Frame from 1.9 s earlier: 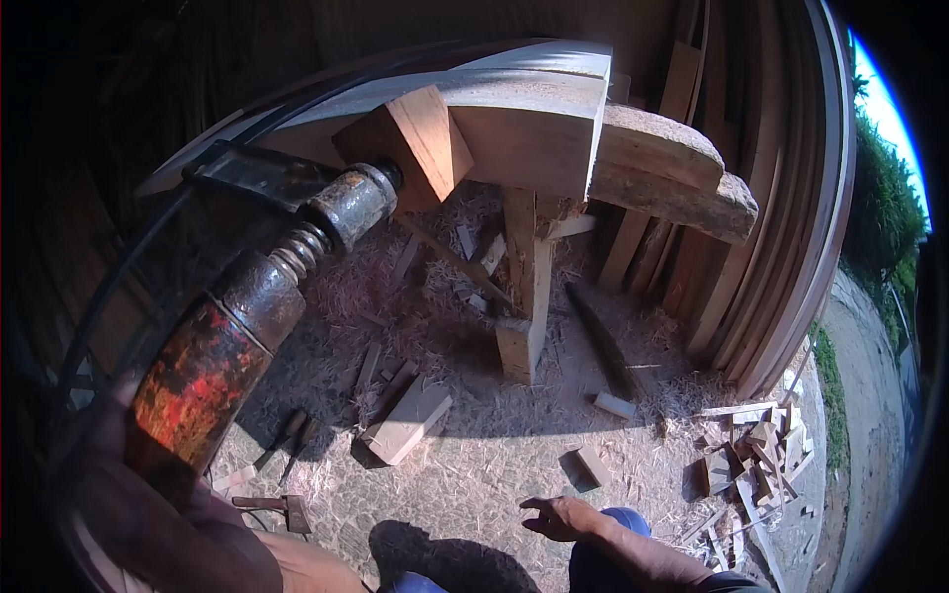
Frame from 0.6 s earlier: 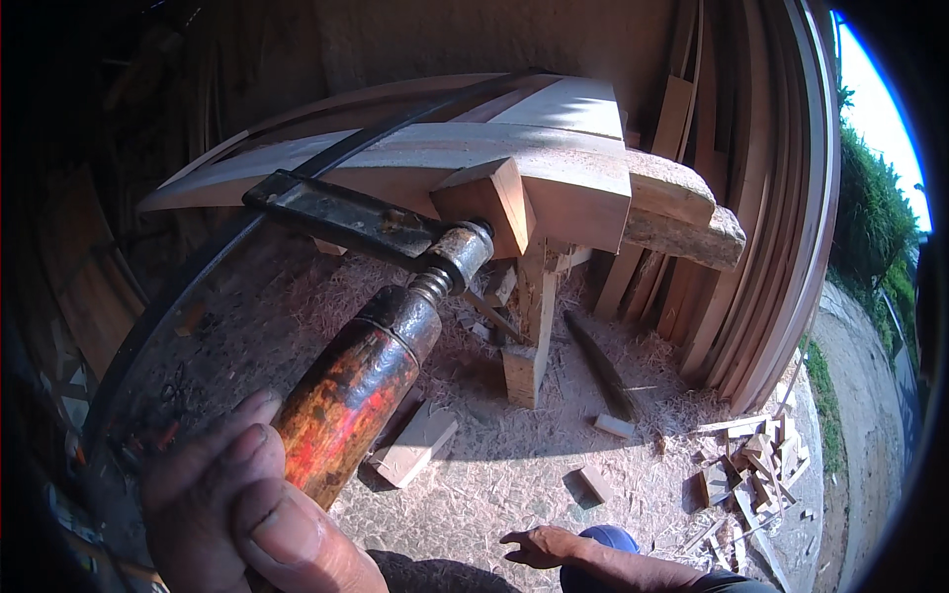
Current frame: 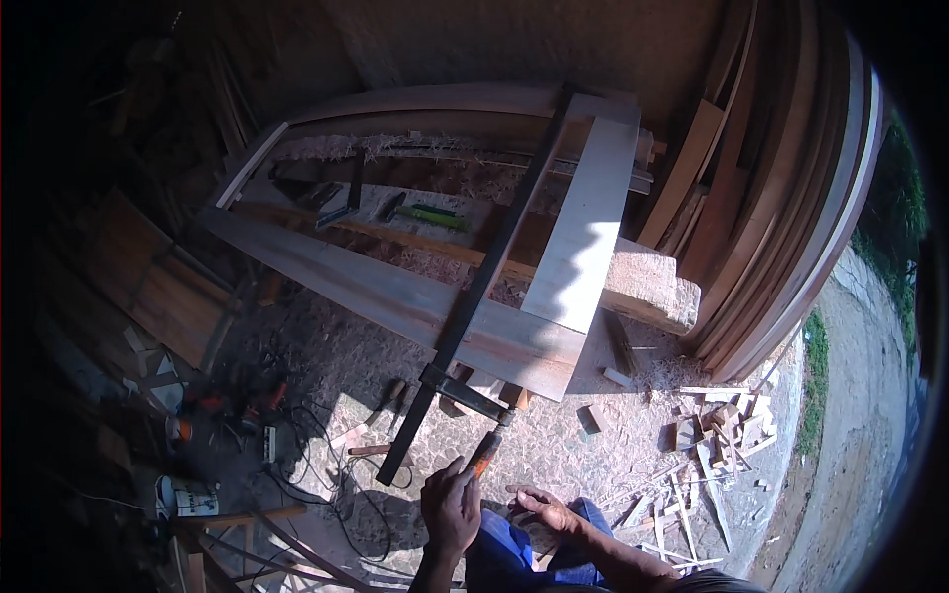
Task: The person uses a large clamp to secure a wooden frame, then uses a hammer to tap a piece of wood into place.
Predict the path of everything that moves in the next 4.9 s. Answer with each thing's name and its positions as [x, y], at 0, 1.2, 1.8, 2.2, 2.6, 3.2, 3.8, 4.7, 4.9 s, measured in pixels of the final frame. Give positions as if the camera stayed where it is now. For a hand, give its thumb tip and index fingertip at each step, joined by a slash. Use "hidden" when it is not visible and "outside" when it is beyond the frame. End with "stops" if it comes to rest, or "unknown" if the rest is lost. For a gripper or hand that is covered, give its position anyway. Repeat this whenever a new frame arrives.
long steel bar clamp with red handle: [477, 289] [505, 279] [515, 282] [500, 274] [523, 262] [501, 273] stops
small wooden block: [515, 397] [515, 397] [515, 397] [515, 397] [515, 397] [515, 397] [536, 402] [538, 399] [542, 397]
left hand: [473, 484]/[470, 471] [452, 359]/[456, 375] [461, 370]/[462, 389] [459, 362]/[459, 390] [460, 365]/[461, 377] [455, 357]/[461, 384] stops
right hand: [520, 496]/[509, 494] [478, 441]/[490, 428] [475, 443]/[490, 428] [479, 442]/[496, 432] [487, 441]/[511, 435] [520, 434]/[498, 430] [515, 389]/[517, 396] [515, 385]/[525, 393] [519, 382]/[529, 390]

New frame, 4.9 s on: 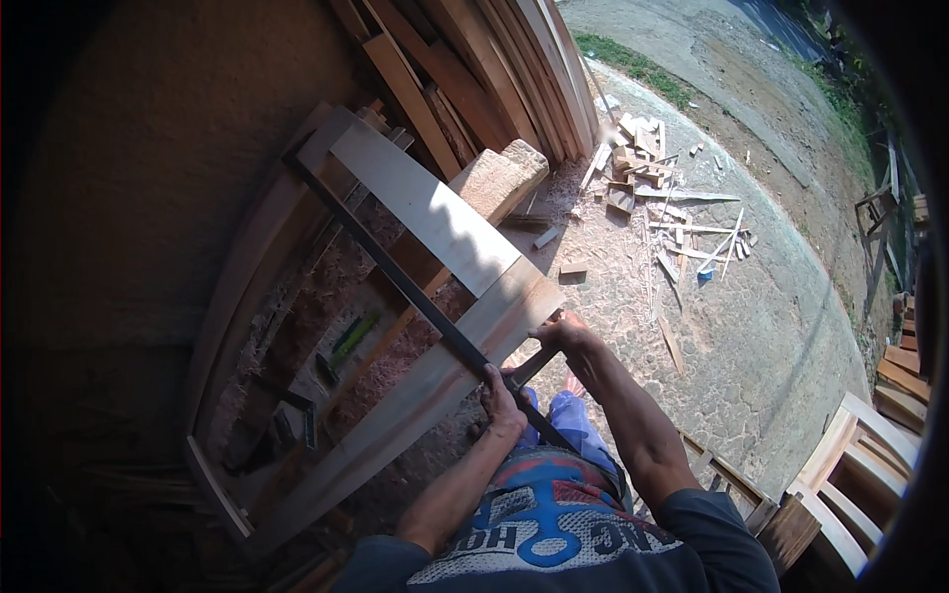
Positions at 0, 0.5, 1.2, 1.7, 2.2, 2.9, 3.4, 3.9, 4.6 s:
long steel bar clamp with red handle: [421, 304] [419, 308] [411, 302] [417, 297] [419, 289] [434, 253] stops
green-handled hammer: [344, 347] [344, 347] [344, 347] [344, 347] [344, 347] [344, 347] [343, 294] [345, 232] [317, 121]
left hand: [490, 367]/[511, 374] [576, 350]/[552, 332] [570, 357]/[542, 340] [574, 352]/[548, 337] [570, 315]/[571, 298] [319, 170]/[315, 165] [331, 175]/[309, 163] stops
right hand: [531, 331]/[538, 324] [564, 385]/[555, 375] [561, 386]/[562, 365] [564, 382]/[569, 365] [578, 364]/[585, 349] [416, 259]/[407, 237] [386, 359]/[376, 348] [373, 241]/[386, 246] [343, 128]/[335, 116]

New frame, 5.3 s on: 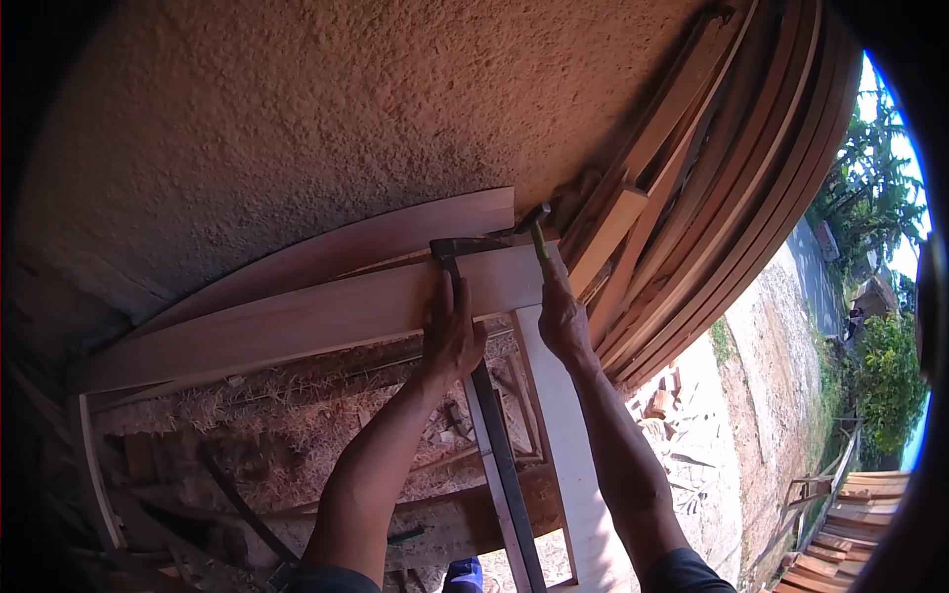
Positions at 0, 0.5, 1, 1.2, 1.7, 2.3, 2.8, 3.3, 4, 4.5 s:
long steel bar clamp with red handle: [501, 445] [501, 445] [501, 445] [501, 445] [501, 445] [453, 493] [468, 505] [477, 515] outside outside
green-handled hammer: [540, 245] [542, 257] [426, 513] [391, 568] [387, 558] stops
left hand: [475, 325]/[458, 280] [478, 323]/[460, 279] [332, 357]/[341, 330] [299, 471]/[303, 438] [531, 589]/[531, 571] outside outside outside outside outside
right hand: [549, 289]/[548, 260] [555, 294]/[553, 262] [490, 542]/[467, 520] [447, 567]/[419, 557] outside/[528, 587] outside outside outside outside outside

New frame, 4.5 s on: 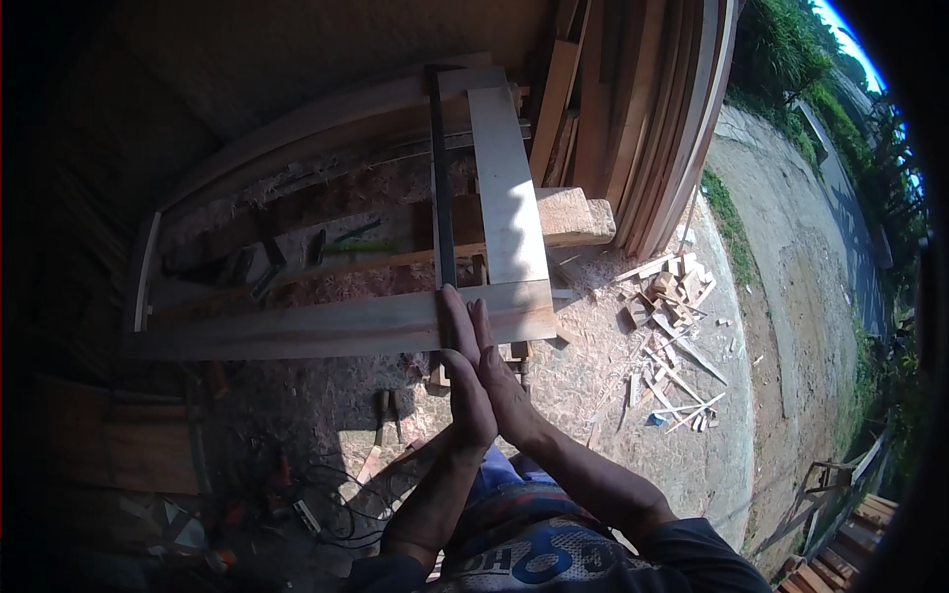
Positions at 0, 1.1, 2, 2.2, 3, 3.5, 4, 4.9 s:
long steel bar clamp with red handle: [446, 259] [456, 281] [457, 275] [455, 278] [462, 268] stops
left hand: [440, 365]/[465, 306] [539, 420]/[526, 416] [551, 420]/[552, 422] [547, 420]/[547, 417] [544, 407]/[524, 396] [541, 404]/[533, 401] [539, 404]/[533, 400] [551, 414]/[554, 409]
right hand: [490, 355]/[486, 294] [529, 426]/[505, 420] [541, 413]/[519, 409] [535, 418]/[510, 415] [527, 420]/[505, 412] [531, 414]/[501, 411] stops

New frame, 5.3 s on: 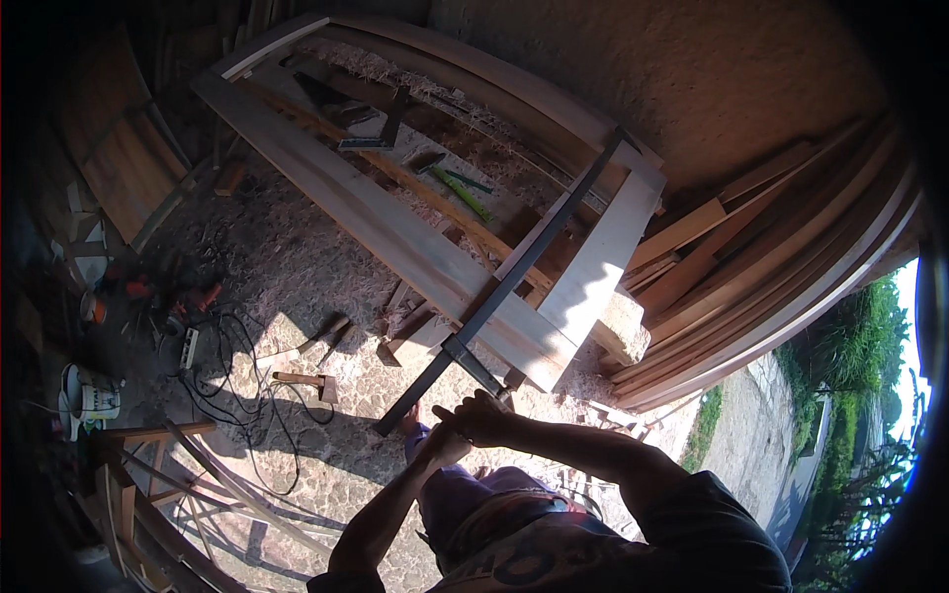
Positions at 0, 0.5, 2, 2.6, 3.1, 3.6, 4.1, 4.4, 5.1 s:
long steel bar clamp with red handle: [512, 279] [500, 284] [483, 417] [486, 415] [493, 401] [499, 385] [501, 367] stops
left hand: [468, 434]/[469, 423] [456, 418]/[454, 416] [452, 434]/[455, 424] [451, 433]/[453, 423] [446, 434]/[449, 419] [442, 431]/[446, 419] [437, 432]/[440, 419] [431, 433]/[436, 416] [434, 441]/[436, 417]
right hand: [460, 430]/[436, 414] [612, 332]/[621, 316] [608, 310]/[618, 308] stops

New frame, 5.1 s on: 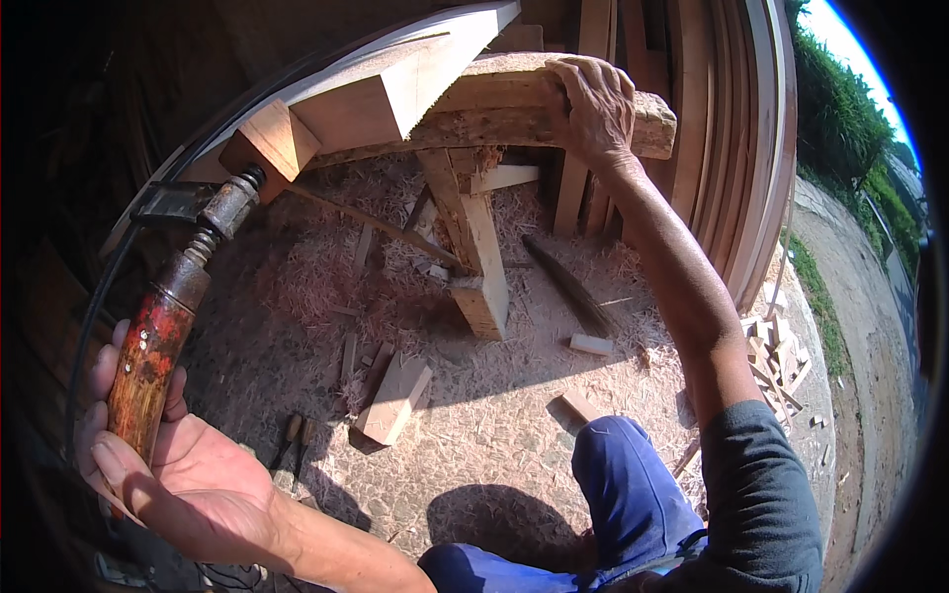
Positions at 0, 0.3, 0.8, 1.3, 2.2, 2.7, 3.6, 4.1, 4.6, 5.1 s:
long steel bar clamp with red handle: [193, 148] [194, 153] [193, 154] [189, 158] [282, 113] [332, 126] [334, 88] [333, 95] [338, 83] [332, 103]
left hand: [106, 464]/[95, 373] [107, 457]/[94, 371] [111, 459]/[94, 374] [108, 464]/[96, 376] [234, 465]/[212, 447] [308, 446]/[289, 459] [266, 175]/[266, 136] [291, 179]/[283, 165] [305, 174]/[295, 163] [301, 166]/[293, 158]
right hand: [550, 85]/[553, 66] [549, 87]/[556, 70] [550, 86]/[555, 68] [550, 86]/[556, 67] [565, 126]/[562, 94] [575, 493]/[571, 447] [241, 405]/[241, 409] [208, 404]/[229, 367] [212, 369]/[261, 355] [246, 395]/[304, 393]

